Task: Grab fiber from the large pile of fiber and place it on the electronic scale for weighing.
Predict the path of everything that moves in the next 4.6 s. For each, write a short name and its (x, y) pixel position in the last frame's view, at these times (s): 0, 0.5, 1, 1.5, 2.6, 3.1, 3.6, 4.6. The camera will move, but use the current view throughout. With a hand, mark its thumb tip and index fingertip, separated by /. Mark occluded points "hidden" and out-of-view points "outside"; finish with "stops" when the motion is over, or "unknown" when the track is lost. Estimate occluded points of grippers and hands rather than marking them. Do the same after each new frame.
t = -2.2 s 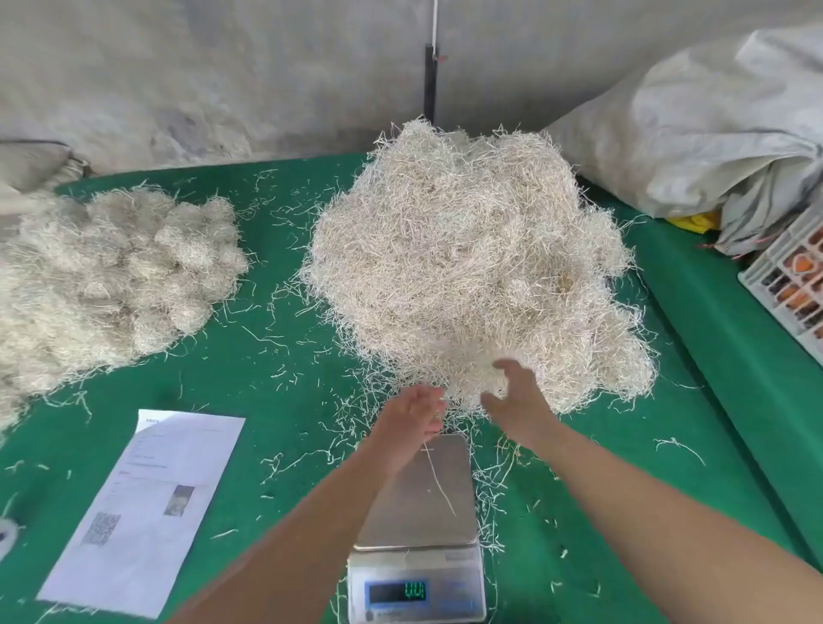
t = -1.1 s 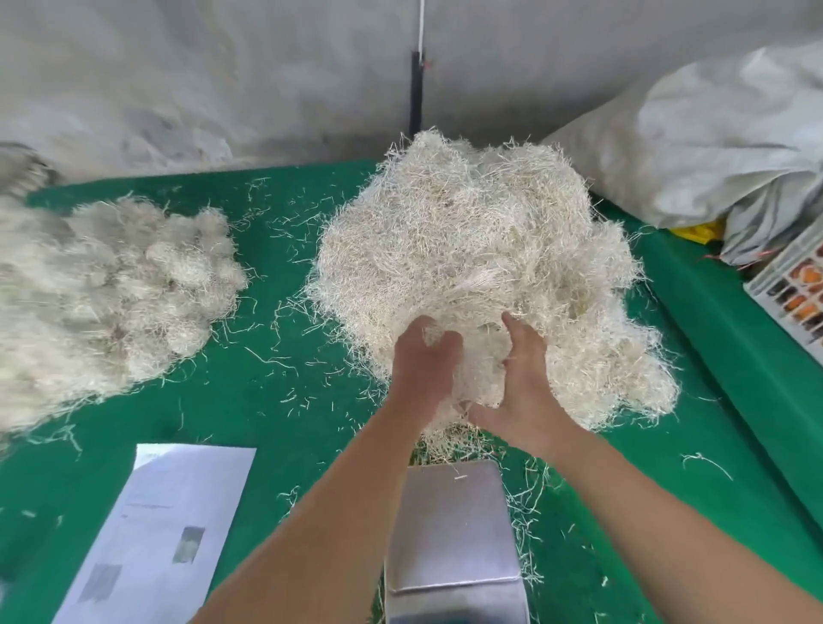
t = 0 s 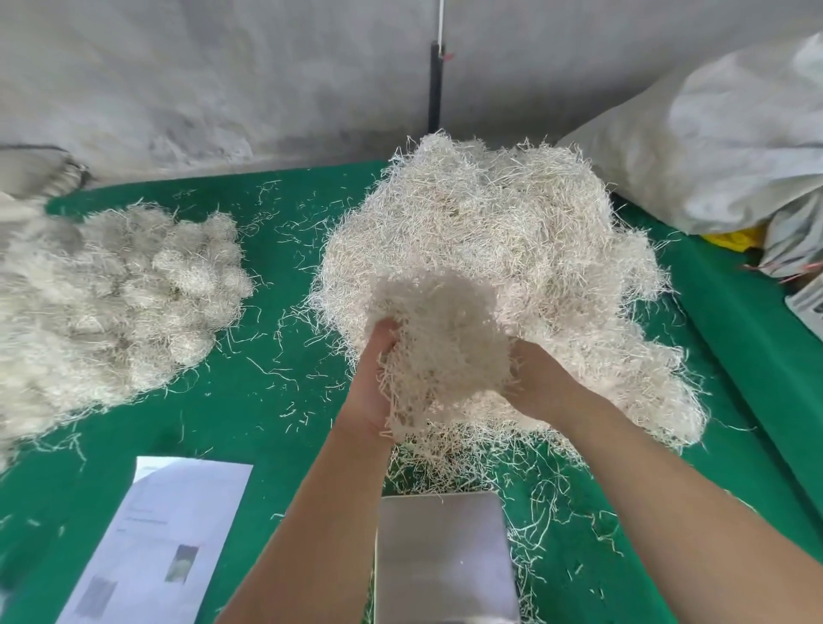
clump of pale shredded fiber: (440, 350) (434, 373) (350, 370) (433, 534) (444, 567) (444, 567) (444, 567) (430, 542)
left hand: (401, 313)/(438, 317) (431, 344)/(437, 349) (331, 339)/(360, 347) (390, 502)/(361, 477) (420, 560)/(423, 503) (423, 551)/(428, 501) (427, 554)/(429, 504) (418, 527)/(392, 481)
right hand: (485, 384)/(491, 376) (448, 358)/(446, 317) (479, 340)/(489, 320) (454, 507)/(473, 468) (439, 577)/(462, 486) (443, 567)/(460, 482) (455, 549)/(476, 480) (480, 461)/(481, 461)

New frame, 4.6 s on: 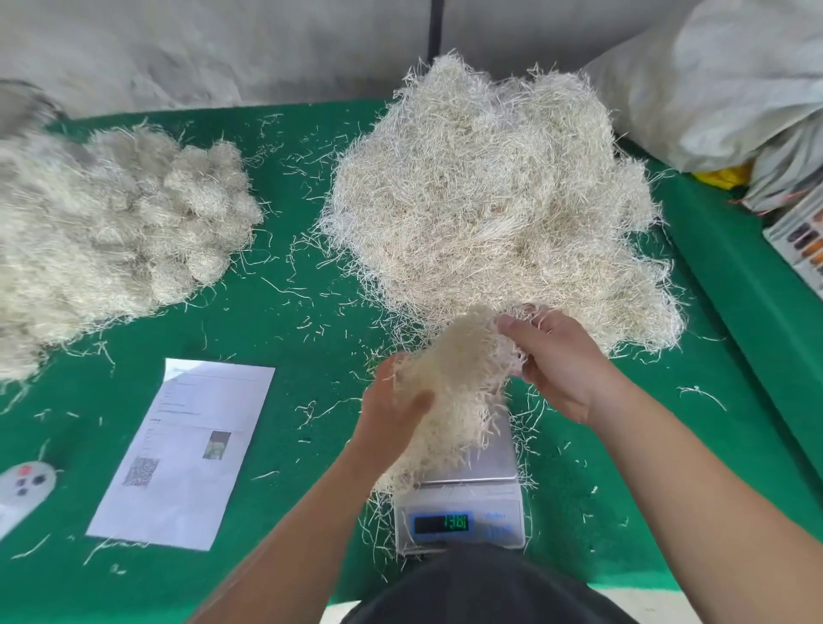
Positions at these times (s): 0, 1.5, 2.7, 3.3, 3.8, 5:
clump of pale shredded fiber: (450, 392) (440, 376) (456, 384) (420, 401) (462, 417) (471, 422)
left hand: (438, 387)/(412, 358) (406, 339)/(418, 344) (463, 361)/(430, 331) (460, 369)/(456, 372) (470, 395)/(449, 377) (460, 425)/(467, 393)
right hand: (496, 322)/(495, 326) (459, 300)/(455, 269) (540, 185)/(561, 145) (435, 428)/(437, 353) (467, 432)/(466, 420) (477, 464)/(485, 364)

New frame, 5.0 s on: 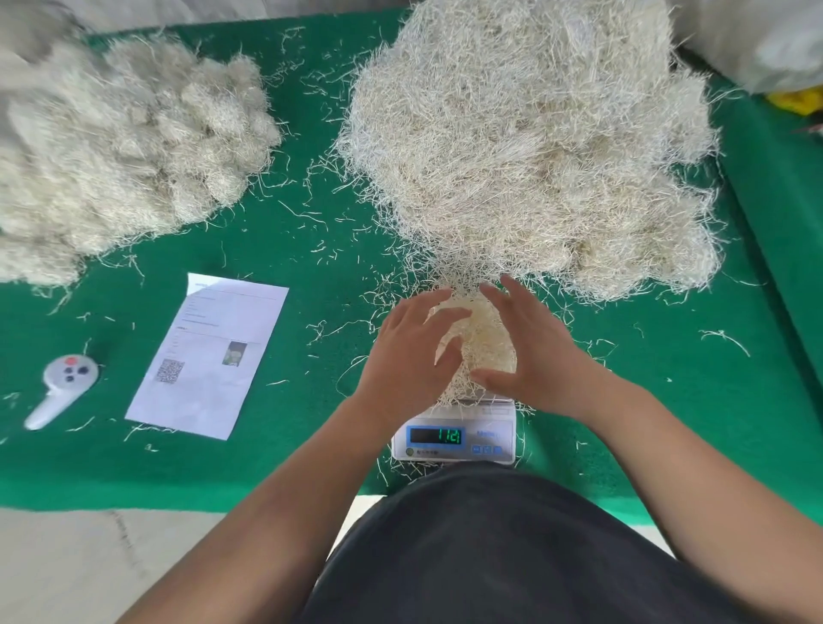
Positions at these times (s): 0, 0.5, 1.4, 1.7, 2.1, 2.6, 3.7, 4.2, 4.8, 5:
clump of pale shredded fiber: (473, 345) (473, 345) (473, 345) (473, 345) (473, 345) (458, 292) (446, 269) (449, 257) (457, 316) (459, 327)
left hand: (455, 339)/(465, 310) (444, 334)/(453, 307) (449, 321)/(441, 293) (431, 284)/(426, 266) (476, 238)/(446, 193) (451, 172)/(478, 161) (453, 263)/(454, 288) (430, 217)/(443, 239) (463, 326)/(464, 312) (448, 290)/(443, 270)
right hand: (468, 376)/(485, 281) (469, 369)/(484, 278) (473, 277)/(449, 272) (463, 284)/(459, 285) (472, 216)/(459, 213) (459, 222)/(461, 174) (498, 227)/(501, 235) (497, 211)/(489, 247) (467, 337)/(469, 285) (477, 338)/(478, 307)

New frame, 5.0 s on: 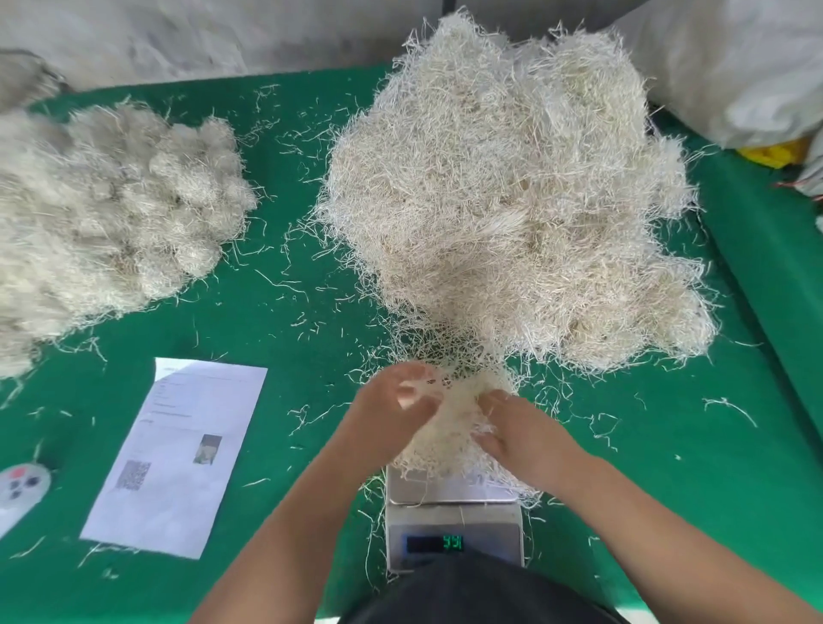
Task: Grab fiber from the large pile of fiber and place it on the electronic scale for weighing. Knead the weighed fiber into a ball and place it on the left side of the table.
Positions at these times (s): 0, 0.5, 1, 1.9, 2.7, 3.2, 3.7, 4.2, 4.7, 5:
clump of pale shredded fiber: (455, 427) (461, 454) (461, 454) (461, 454) (444, 349) (472, 303) (412, 331) (412, 332) (374, 310) (389, 305)
left hand: (442, 396)/(435, 367) (425, 423)/(400, 373) (437, 436)/(443, 401) (423, 423)/(414, 381) (450, 341)/(460, 343) (456, 258)/(500, 265) (419, 319)/(397, 277) (405, 274)/(453, 298) (391, 279)/(393, 250) (417, 282)/(406, 257)
right hand: (476, 435)/(474, 393) (488, 455)/(480, 369) (501, 456)/(517, 456) (465, 486)/(475, 372) (439, 334)/(425, 321) (446, 289)/(430, 271) (381, 298)/(379, 337) (405, 277)/(396, 335) (412, 277)/(386, 299) (415, 247)/(396, 314)

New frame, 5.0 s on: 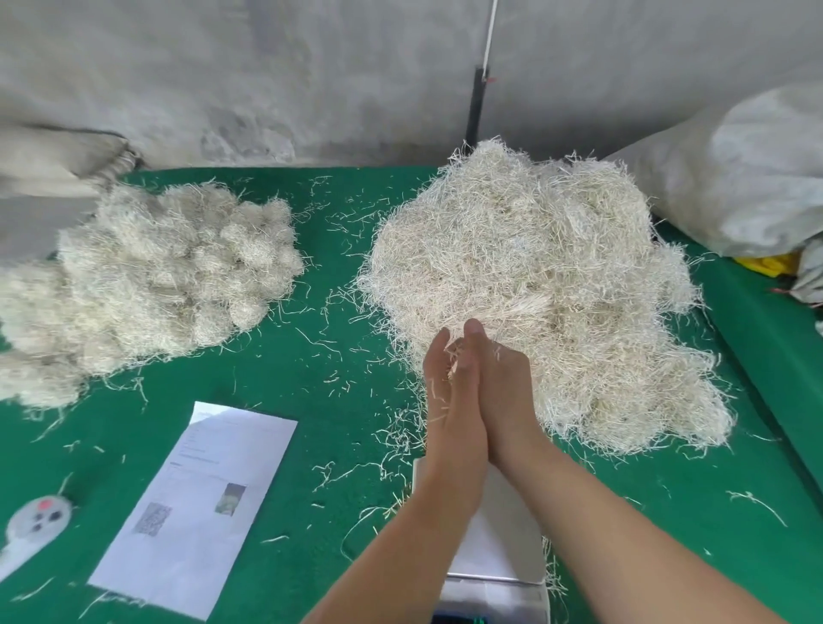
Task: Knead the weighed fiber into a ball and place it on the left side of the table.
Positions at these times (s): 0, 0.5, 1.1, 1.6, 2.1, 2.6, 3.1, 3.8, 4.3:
clump of pale shredded fiber: (458, 360) (368, 375) (228, 361) stops
clump of pale shredded fiber: hidden hidden hidden hidden (502, 327) (496, 328) (488, 285) (545, 218) (469, 261)
left hand: (476, 345)/(461, 325) (380, 379)/(373, 354) (312, 343)/(300, 302) (478, 422)/(475, 391) (495, 358)/(481, 339) (479, 325)/(463, 307) (421, 289)/(389, 269) (421, 358)/(387, 319) (454, 286)/(446, 270)
right hand: (468, 318)/(449, 372) (424, 370)/(425, 353) (448, 396)/(447, 379) (545, 408)/(525, 393) (528, 348)/(525, 341) (509, 341)/(511, 332) (550, 265)/(556, 272) (579, 201)/(587, 203) (464, 331)/(512, 236)

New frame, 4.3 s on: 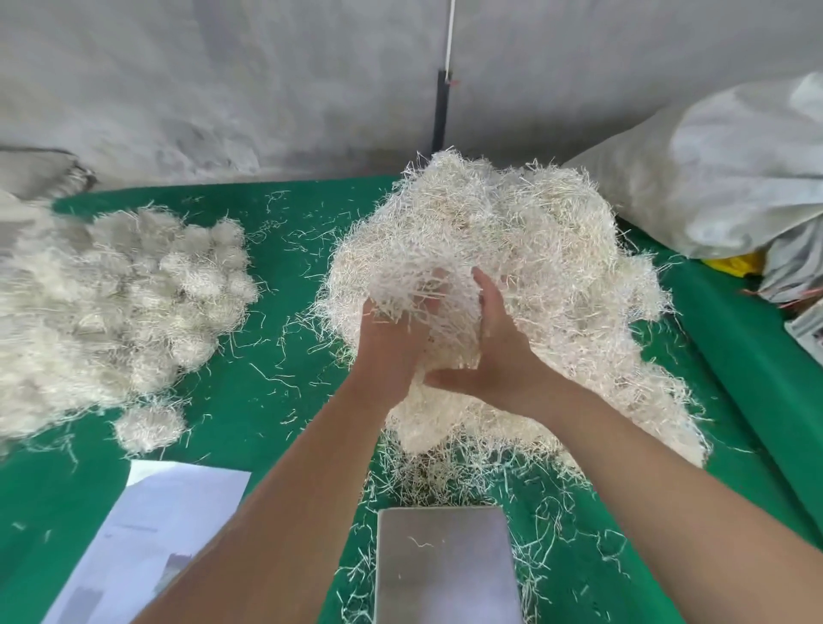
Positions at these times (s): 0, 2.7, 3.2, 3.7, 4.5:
clump of pale shredded fiber: (422, 293) (361, 294) (335, 188) (290, 265) (308, 272)
right hand: (415, 381)/(465, 267) (502, 354)/(510, 316) (455, 355)/(467, 372) (533, 357)/(541, 366) (496, 277)/(486, 282)

